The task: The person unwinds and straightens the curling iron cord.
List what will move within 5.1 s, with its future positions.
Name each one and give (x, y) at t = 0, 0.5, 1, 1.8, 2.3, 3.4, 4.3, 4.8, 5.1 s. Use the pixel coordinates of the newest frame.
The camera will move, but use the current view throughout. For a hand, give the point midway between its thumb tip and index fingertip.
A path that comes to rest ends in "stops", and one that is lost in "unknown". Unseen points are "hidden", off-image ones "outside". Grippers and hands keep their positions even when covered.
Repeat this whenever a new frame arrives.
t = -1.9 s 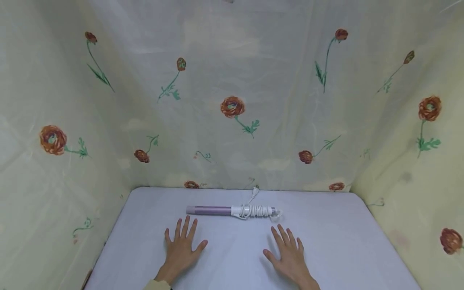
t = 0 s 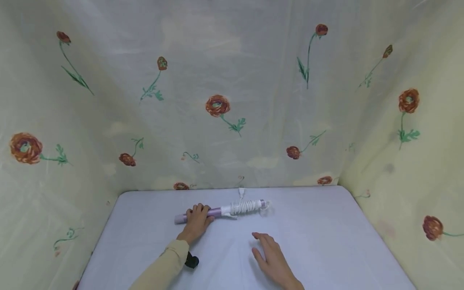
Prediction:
purple and white curling iron with cord: (223, 211) (219, 206) (217, 202) (221, 202) (214, 203) (211, 209) (211, 210) (212, 209) (214, 208)
left hand: (222, 208) (218, 204) (216, 201) (220, 198) (214, 199) stops
right hand: (260, 234) (256, 228) (248, 213) (250, 207) (244, 210) (255, 188) (262, 199) (259, 211) (246, 215)

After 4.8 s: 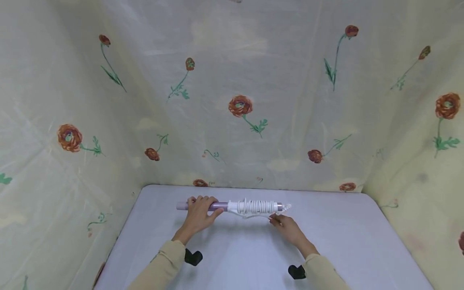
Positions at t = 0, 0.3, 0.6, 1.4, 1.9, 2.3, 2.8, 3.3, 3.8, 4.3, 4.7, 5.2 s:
right hand: (276, 213) (263, 216) (255, 216) (259, 213) (259, 214) (263, 213) (266, 207) (271, 198) (276, 192) (277, 195) (277, 205) (263, 218)

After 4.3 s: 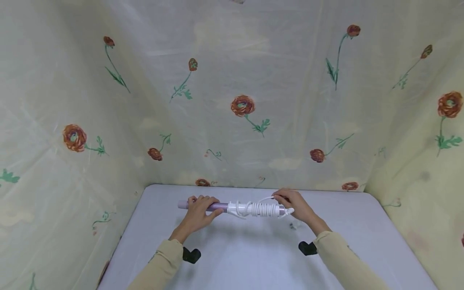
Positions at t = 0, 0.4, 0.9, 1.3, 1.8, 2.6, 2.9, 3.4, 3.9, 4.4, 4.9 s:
right hand: (279, 194) (279, 204) (266, 218) (254, 220) (253, 215) (260, 215) (262, 215) (264, 215) (271, 210) (276, 202) (281, 200)

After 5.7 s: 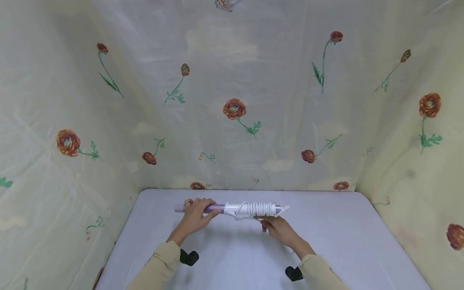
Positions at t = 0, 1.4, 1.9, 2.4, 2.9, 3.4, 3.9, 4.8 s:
right hand: (266, 217) (245, 220) (252, 218) unknown

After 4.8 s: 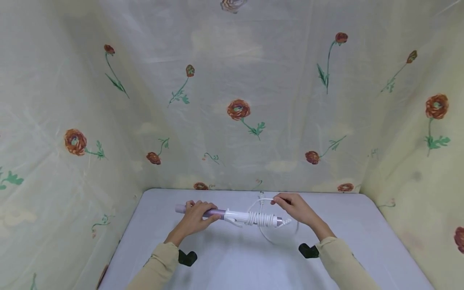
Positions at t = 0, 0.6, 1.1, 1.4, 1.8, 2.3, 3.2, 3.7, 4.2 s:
purple and white curling iron with cord: (228, 215) (228, 209) (230, 209) (230, 205) (230, 206) (229, 206) (229, 206) (227, 208) (226, 210)
right hand: (279, 198) (277, 216) (260, 227) (249, 224) (251, 223) (260, 220) (265, 217) (274, 210) (276, 203)

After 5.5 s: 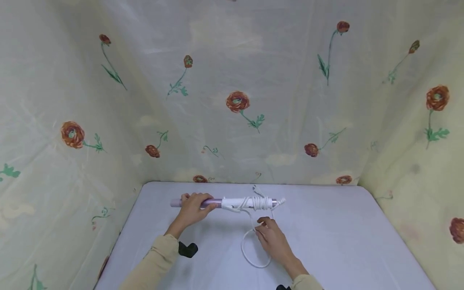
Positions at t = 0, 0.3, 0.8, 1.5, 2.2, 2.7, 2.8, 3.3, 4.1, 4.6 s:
right hand: (263, 223) (259, 213) (256, 211) (265, 212) (266, 214) (270, 203) (271, 200) (278, 191) (274, 210) (265, 210)

